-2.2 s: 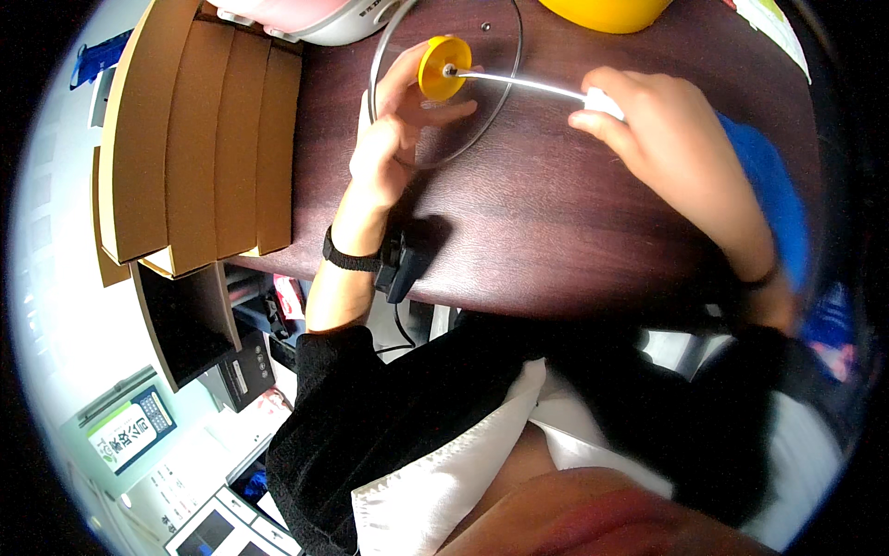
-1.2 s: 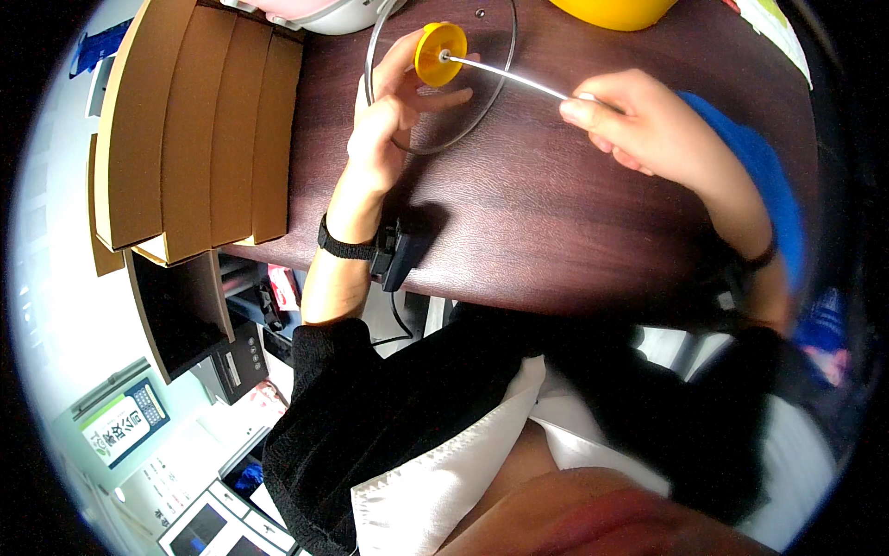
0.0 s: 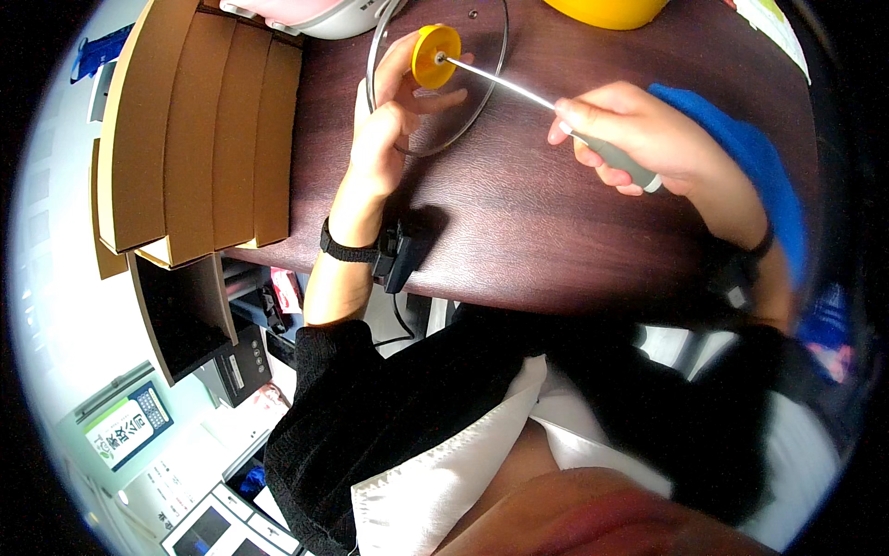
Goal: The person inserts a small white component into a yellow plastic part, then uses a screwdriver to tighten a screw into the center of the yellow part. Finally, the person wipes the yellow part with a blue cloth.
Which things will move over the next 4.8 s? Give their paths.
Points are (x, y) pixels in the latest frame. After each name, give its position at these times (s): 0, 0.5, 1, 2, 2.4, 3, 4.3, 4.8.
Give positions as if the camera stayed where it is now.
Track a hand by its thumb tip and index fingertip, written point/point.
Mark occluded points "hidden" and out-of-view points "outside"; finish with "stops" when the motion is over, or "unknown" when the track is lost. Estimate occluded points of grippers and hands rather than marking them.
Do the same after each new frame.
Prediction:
glass lid with yellow knob: (436, 58) (431, 55) (412, 46) (431, 56) (445, 66) (446, 69) (441, 68) (438, 68)
screwdriver with gray and white handle: (563, 114) (556, 120) (543, 116) (592, 89) (603, 99) (593, 100) (578, 103) (572, 106)
left hand: (407, 113)/(435, 26) (397, 96)/(427, 25) (365, 91)/(414, 16) (371, 102)/(429, 23) (395, 116)/(439, 36) (397, 120)/(439, 40) (402, 112)/(431, 38) (404, 115)/(431, 39)
right hand: (557, 104)/(559, 146) (550, 107)/(546, 148) (539, 106)/(530, 146) (574, 107)/(606, 91) (597, 121)/(612, 86) (576, 121)/(610, 112) (562, 113)/(608, 144) (562, 112)/(587, 143)

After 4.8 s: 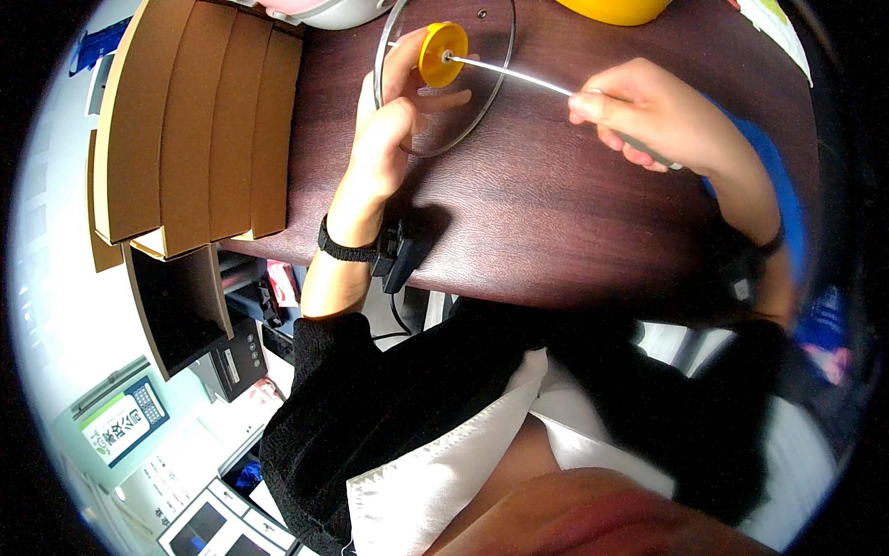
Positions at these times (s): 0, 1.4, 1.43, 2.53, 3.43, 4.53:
glass lid with yellow knob: (443, 57) (451, 51) (450, 49) (451, 52) (418, 31) (395, 71)
screwdriver with gray and white handle: (578, 99) (678, 66) (681, 63) (760, 58) (752, 59) (729, 55)
left hand: (407, 103)/(436, 28) (359, 64)/(466, 17) (360, 65)/(464, 17) (374, 65)/(453, 20) (346, 64)/outside (381, 116)/(403, 55)
right hand: (567, 104)/(591, 137) (660, 75)/(693, 113) (663, 71)/(691, 109) (759, 50)/(743, 48) (749, 53)/(730, 51) (703, 48)/(690, 47)

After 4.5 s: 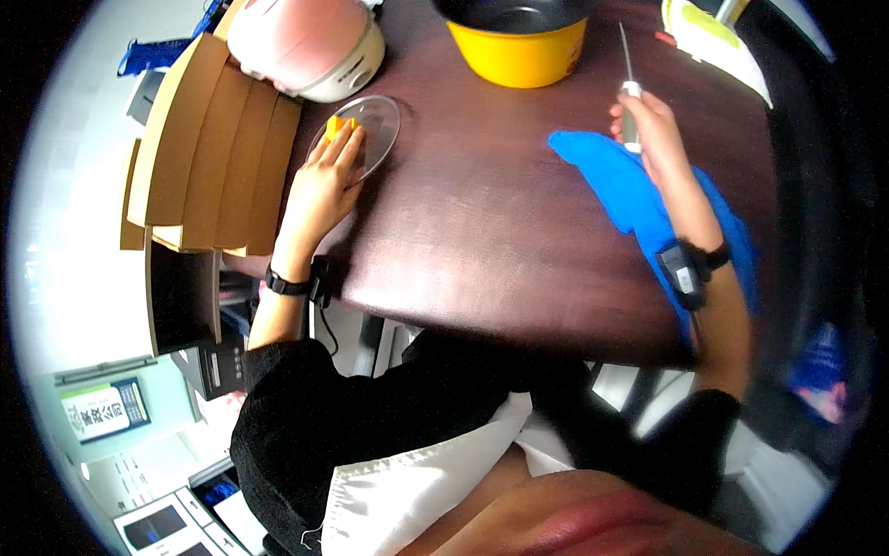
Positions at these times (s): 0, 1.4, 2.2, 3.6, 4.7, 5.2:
glass lid with yellow knob: (356, 138) (469, 166) (468, 184) (470, 190) (471, 186) (459, 180)
screwdriver with gray and white handle: (631, 89) (558, 87) stops
blue cloth: (636, 202) (578, 179) (574, 172) (639, 220) (512, 245) (597, 249)
left hand: (346, 172)/(361, 126) (408, 123)/(455, 119) (407, 125)/(455, 140) (441, 158)/(459, 142) (405, 135)/(459, 154) (390, 128)/(445, 151)
right hand: (623, 92)/(616, 94) (453, 172)/(448, 153) (448, 153)/(448, 134) (537, 183)/(536, 157) (420, 192)/(412, 167) (493, 227)/(491, 208)

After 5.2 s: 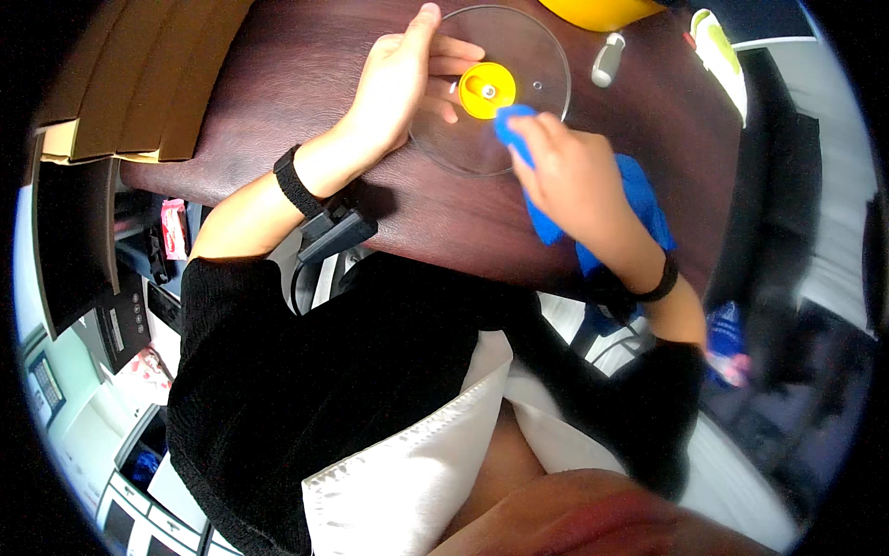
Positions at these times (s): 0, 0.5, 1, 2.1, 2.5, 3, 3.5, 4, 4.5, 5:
glass lid with yellow knob: (488, 90) (489, 92) (496, 92) (494, 105) (498, 109) (500, 119) (498, 119) (502, 119) (509, 116) (506, 109)
blue cloth: (622, 202) (604, 145) (636, 174) (629, 143) (663, 180) (635, 183) (673, 174) (616, 198) (650, 188) (624, 210)
left hand: (428, 7)/(471, 55) (428, 14)/(467, 56) (434, 14)/(479, 49) (445, 23)/(485, 51) (455, 24)/(488, 56) (460, 29)/(494, 62) (459, 26)/(493, 59) (459, 25)/(493, 59) (459, 26)/(491, 56) (457, 22)/(487, 51)
right hand: (514, 153)/(520, 131) (476, 48)/(487, 34) (514, 167)/(506, 143) (469, 121)/(478, 94) (548, 131)/(553, 104) (507, 208)/(503, 184) (578, 130)/(580, 114) (474, 199)/(477, 182) (543, 115)/(550, 104) (491, 242)/(486, 211)

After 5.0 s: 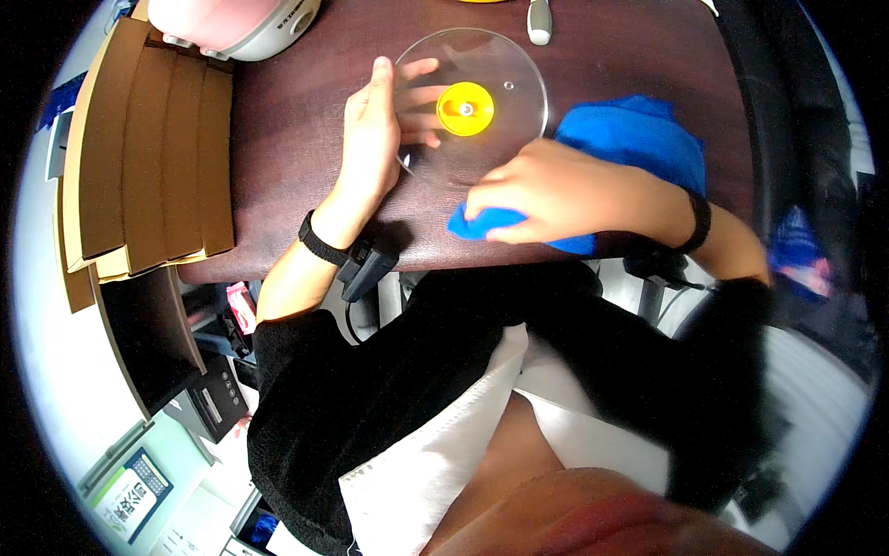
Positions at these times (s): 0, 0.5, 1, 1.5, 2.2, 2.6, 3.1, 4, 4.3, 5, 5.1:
glass lid with yellow knob: (465, 108) (424, 62) (464, 46) (389, 55) (326, 102) (321, 125) (375, 138) (353, 117) (377, 120) (392, 116) (387, 108)
blue cloth: (611, 150) (617, 74) (583, 76) (536, 73) (511, 92) (504, 107) (512, 164) (585, 44) (522, 50) (526, 64) (527, 63)
left hand: (380, 60)/(428, 67) (358, 46)/(374, 31) (412, 25)/(368, 11) (378, 35)/(416, 52) (359, 41)/(427, 52) (343, 41)/(419, 60) (411, 52)/(446, 51) (401, 47)/(467, 77) (435, 89)/(468, 92) (389, 52)/(454, 69) (339, 40)/(453, 46)
right hand: (497, 231)/(482, 204) (622, 33)/(614, 14) outside outside outside (480, 58)/(462, 42) (424, 117)/(436, 52) outside (448, 120)/(406, 53) (433, 137)/(410, 82) (435, 131)/(415, 74)

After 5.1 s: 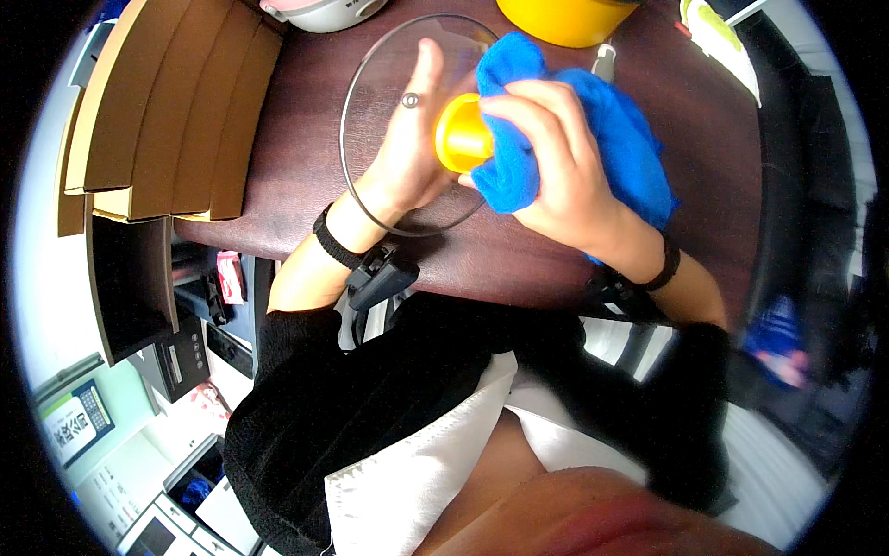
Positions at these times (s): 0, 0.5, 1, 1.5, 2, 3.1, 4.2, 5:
glass lid with yellow knob: (442, 128) (469, 87) (503, 103) (511, 99) (451, 53) (482, 61) (511, 108) (526, 114)
blue cloth: (594, 128) (605, 145) (635, 119) (633, 133) (615, 128) (586, 137) (633, 109) (629, 142)
left hand: (413, 42)/(517, 81) (309, 55)/(518, 41) (480, 124)/(513, 56) (479, 150)/(515, 54) (340, 34)/outside (368, 55)/(462, 23) (382, 67)/(495, 62) (477, 96)/(514, 60)
right hand: (484, 165)/(487, 107) (504, 121)/(526, 52) (520, 114)/(517, 51) (553, 77)/(540, 26) (511, 149)/(515, 119) (453, 176)/(436, 146) (515, 155)/(509, 109) (585, 30)/(575, 44)

